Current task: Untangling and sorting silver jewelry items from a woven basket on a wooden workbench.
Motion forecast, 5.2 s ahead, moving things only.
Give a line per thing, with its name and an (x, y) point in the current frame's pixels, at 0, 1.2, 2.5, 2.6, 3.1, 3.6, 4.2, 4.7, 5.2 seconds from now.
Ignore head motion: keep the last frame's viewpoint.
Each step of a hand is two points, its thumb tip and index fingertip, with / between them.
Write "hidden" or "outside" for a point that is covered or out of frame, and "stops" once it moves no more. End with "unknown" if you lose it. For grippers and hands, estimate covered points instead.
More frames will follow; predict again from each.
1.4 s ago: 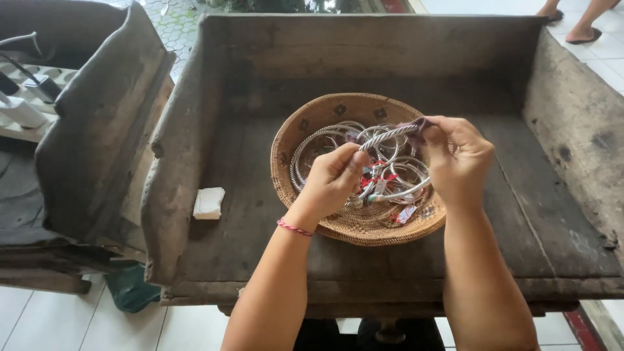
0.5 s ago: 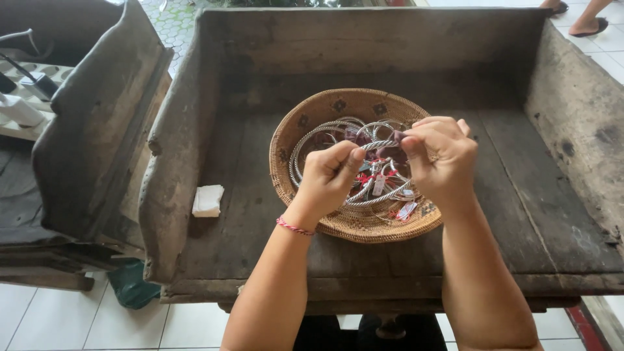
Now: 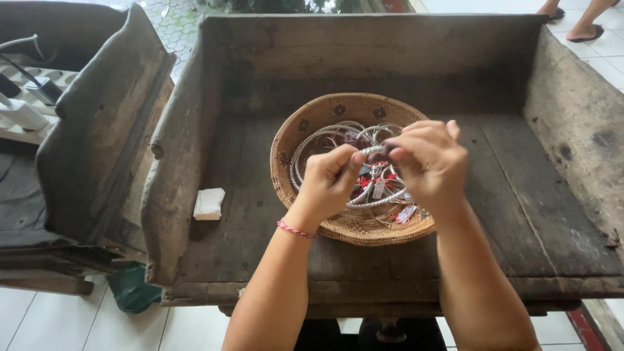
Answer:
small purple polishing cloth: (386, 152) (392, 150) (383, 154) (372, 156) (377, 153) (383, 158) (379, 157) stops
left hand: (359, 155)/(363, 172) (355, 151)/(359, 172) (354, 152)/(350, 174) (358, 155)/(351, 176) (356, 153)/(348, 174) (353, 152)/(346, 173) (356, 156)/(350, 177) stops
right hand: (388, 151)/(387, 146) (397, 149)/(392, 145) (387, 152)/(385, 145) (374, 159)/(374, 149) (376, 156)/(378, 146) (389, 149)/(387, 151) (384, 156)/(381, 151) (380, 156)/(379, 148) (377, 157)/(379, 149)

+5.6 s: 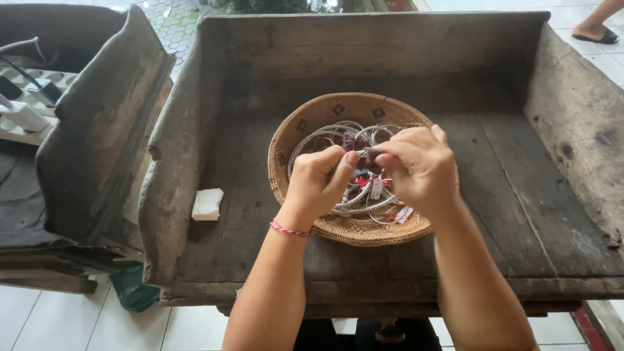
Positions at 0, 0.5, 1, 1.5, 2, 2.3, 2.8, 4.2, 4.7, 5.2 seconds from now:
small purple polishing cloth: (373, 157) (383, 159) (381, 159) (381, 153) (369, 149) (382, 154) (378, 158) (381, 153) (384, 158) (392, 170)
right hand: (375, 158)/(378, 152) (388, 150)/(388, 150) (387, 144)/(383, 153) (387, 145)/(385, 155) (373, 156)/(375, 148) (392, 149)/(391, 150) (385, 155)/(385, 151) (383, 149)/(387, 148) (386, 151)/(389, 155) (397, 155)/(394, 170)

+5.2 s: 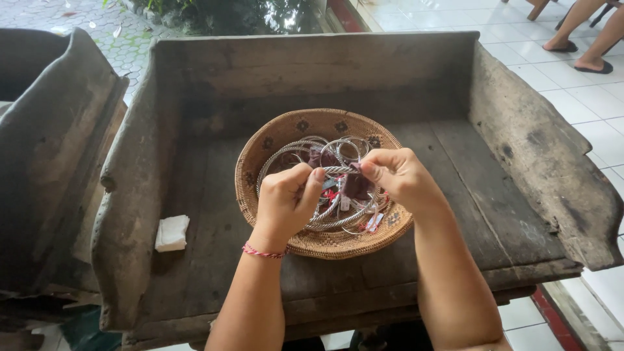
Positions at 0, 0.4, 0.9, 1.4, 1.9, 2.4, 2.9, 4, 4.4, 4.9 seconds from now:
small purple polishing cloth: (357, 180) (356, 183) (349, 181) (332, 170) (337, 169) (347, 174) stops
right hand: (361, 165)/(359, 180) (359, 171)/(359, 185) (352, 172)/(348, 182) (334, 177)/(334, 168) (343, 167)/(345, 163) (354, 173)/(354, 170) (355, 162)/(355, 173) (355, 164)/(356, 173) (355, 164)/(356, 172) (354, 168)/(352, 166)

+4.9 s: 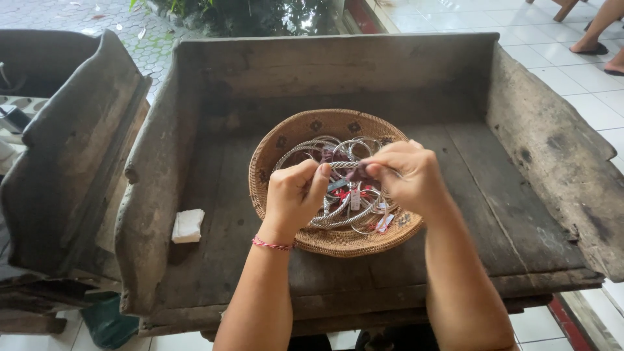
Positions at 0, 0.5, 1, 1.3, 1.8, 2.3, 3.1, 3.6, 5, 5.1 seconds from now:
small purple polishing cloth: (362, 173) (352, 169) (349, 168) (351, 170) (348, 169) (353, 169) (350, 169) (366, 173) (346, 169) (357, 173)
right hand: (366, 167)/(364, 165) (351, 168)/(351, 163) (352, 168)/(351, 163) (355, 165)/(354, 164) (348, 170)/(350, 165) (357, 168)/(357, 163) (355, 169)/(357, 162) (368, 165)/(365, 168) (346, 172)/(348, 166) (361, 166)/(361, 163)

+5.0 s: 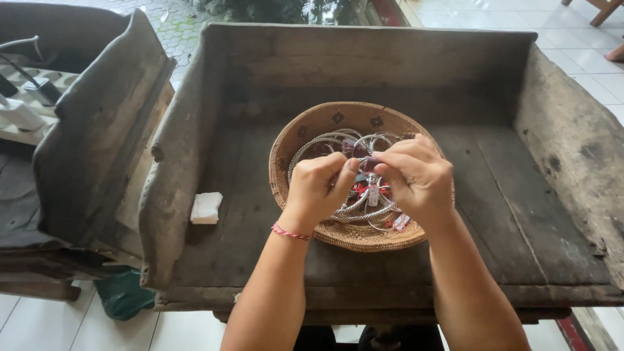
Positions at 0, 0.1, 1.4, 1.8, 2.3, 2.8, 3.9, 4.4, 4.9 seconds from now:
small purple polishing cloth: (371, 164) (381, 169) (384, 168) (383, 165) (384, 165) (373, 160) (384, 167) (378, 164) (375, 163)
right hand: (371, 167)/(373, 160) (386, 162)/(386, 159) (387, 159)/(387, 161) (389, 159)/(388, 158) (391, 160)/(388, 157) (375, 160)/(375, 158) (391, 158)/(389, 157) (385, 162)/(385, 157) (380, 159)/(380, 157)

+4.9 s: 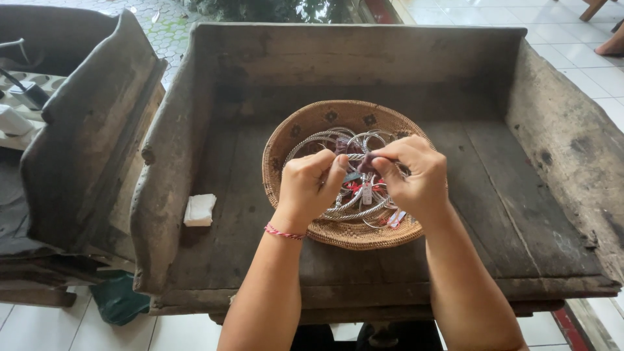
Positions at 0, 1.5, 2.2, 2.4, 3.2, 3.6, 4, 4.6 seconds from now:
small purple polishing cloth: (368, 163) (374, 165) (380, 167) (385, 167) (357, 169) (360, 163) (365, 160) (367, 165)
left hand: (342, 159)/(329, 182) (344, 160)/(331, 181) (337, 155)/(329, 177) (332, 151)/(333, 169) (351, 164)/(337, 187) (337, 155)/(328, 183) stops
right hand: (372, 159)/(372, 156) (378, 154)/(377, 160) (383, 157)/(377, 158) (384, 157)/(376, 162) (358, 173)/(357, 167) (363, 165)/(365, 159) (368, 160)/(366, 160) (370, 161)/(371, 158)

